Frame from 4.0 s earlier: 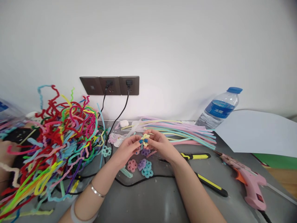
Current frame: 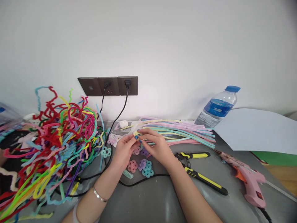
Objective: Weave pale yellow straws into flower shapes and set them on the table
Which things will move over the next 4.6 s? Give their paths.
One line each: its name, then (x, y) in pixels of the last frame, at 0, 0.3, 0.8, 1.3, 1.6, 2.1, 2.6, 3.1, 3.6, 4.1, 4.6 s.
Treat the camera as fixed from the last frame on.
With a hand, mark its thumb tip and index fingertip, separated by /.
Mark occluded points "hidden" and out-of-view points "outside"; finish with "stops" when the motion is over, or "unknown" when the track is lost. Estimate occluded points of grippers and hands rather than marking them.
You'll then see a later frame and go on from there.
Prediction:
pale yellow pipe cleaner flower: (137, 135) (138, 134) (144, 137) (141, 139) (141, 139) (140, 142) (139, 137) (142, 139) stops
left hand: (139, 137)/(138, 135) (138, 135)/(137, 133) (141, 138)/(141, 138) (141, 140)/(138, 141) (142, 139)/(140, 141) (139, 139)/(136, 134) (138, 137)/(134, 136) (140, 140)/(137, 137) (139, 139)/(139, 141) (140, 138)/(139, 138) (139, 137)/(138, 138)
right hand: (143, 140)/(137, 141) (145, 136)/(139, 133) (144, 137)/(142, 139) (142, 138)/(141, 139) (143, 137)/(140, 139) (143, 139)/(139, 140) (144, 138)/(142, 140) (142, 139)/(141, 136) (142, 139)/(142, 142) (143, 138)/(144, 139) (142, 138)/(142, 138)

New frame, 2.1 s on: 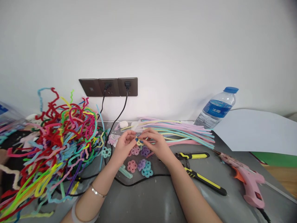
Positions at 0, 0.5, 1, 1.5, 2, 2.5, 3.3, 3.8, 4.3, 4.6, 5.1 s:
left hand: (139, 139)/(136, 134) (138, 137)/(134, 137) (139, 140)/(136, 137) (138, 139)/(138, 141) (139, 138)/(138, 138) (138, 137)/(138, 138) (142, 140)/(141, 144) (139, 136)/(138, 136) (143, 143)/(142, 141) (142, 144)/(141, 142) (140, 138)/(137, 142)
right hand: (142, 139)/(138, 140) (143, 138)/(142, 140) (142, 139)/(140, 136) (141, 140)/(142, 142) (142, 139)/(144, 139) (142, 139)/(142, 139) (142, 142)/(140, 140) (143, 140)/(142, 135) (143, 138)/(142, 139) (142, 140)/(142, 138) (142, 141)/(142, 141)

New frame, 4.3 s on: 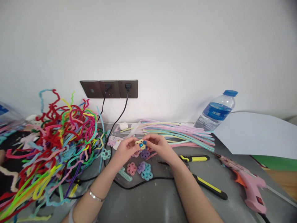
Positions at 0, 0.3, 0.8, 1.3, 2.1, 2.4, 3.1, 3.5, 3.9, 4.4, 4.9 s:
left hand: (143, 145)/(142, 144) (142, 146)/(141, 144) (140, 140)/(137, 144) (141, 141)/(140, 140) (140, 140)/(138, 140) (142, 143)/(141, 142) (142, 142)/(138, 142) (142, 143)/(140, 144) (141, 141)/(138, 144) stops

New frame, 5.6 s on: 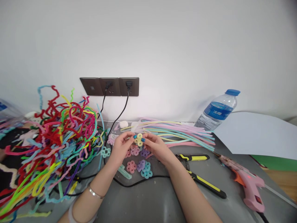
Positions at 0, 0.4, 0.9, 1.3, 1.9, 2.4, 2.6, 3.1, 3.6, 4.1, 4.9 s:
left hand: (137, 136)/(136, 136) (137, 137)/(137, 138) (139, 139)/(137, 137) (138, 140)/(137, 139) (136, 135)/(135, 136) (137, 137)/(137, 137) (138, 139)/(137, 137) (141, 142)/(141, 142) (140, 139)/(139, 138) (142, 140)/(141, 139) (140, 146)/(140, 143)
right hand: (141, 138)/(142, 140) (140, 140)/(141, 141) (140, 139)/(140, 143) (141, 142)/(141, 145) (143, 138)/(144, 141) (144, 137)/(144, 139) (144, 137)/(144, 139) (143, 138)/(144, 141) (144, 137)/(144, 140) (142, 140)/(144, 143) (142, 144)/(143, 146)

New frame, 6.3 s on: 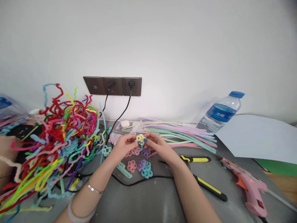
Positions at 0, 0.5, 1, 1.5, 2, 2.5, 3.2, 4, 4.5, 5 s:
pale yellow pipe cleaner flower: (141, 139) (141, 142) (143, 145) (142, 146) (143, 144) (142, 141) (143, 139) (143, 137) (143, 138) (140, 139)
left hand: (142, 142)/(142, 141) (140, 141)/(140, 142) (138, 145)/(141, 142) (137, 143)/(141, 143) (139, 142)/(141, 143) (138, 140)/(137, 137) (140, 143)/(143, 141) (139, 142)/(141, 140) (139, 142)/(140, 141) (142, 140)/(141, 136)

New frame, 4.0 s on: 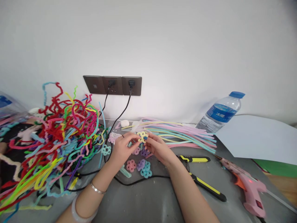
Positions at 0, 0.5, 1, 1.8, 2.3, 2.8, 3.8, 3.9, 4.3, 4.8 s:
pale yellow pipe cleaner flower: (142, 137) (142, 137) (140, 139) (138, 138) (137, 139) (137, 139) (138, 140) (140, 140) (139, 142) (138, 138)
left hand: (139, 141)/(140, 139) (139, 142)/(140, 141) (141, 140)/(141, 136) (140, 139)/(138, 141) (140, 138)/(137, 142) (141, 138)/(137, 142) (143, 143)/(142, 141) (143, 143)/(142, 141) (142, 143)/(141, 146) (142, 137)/(143, 140)

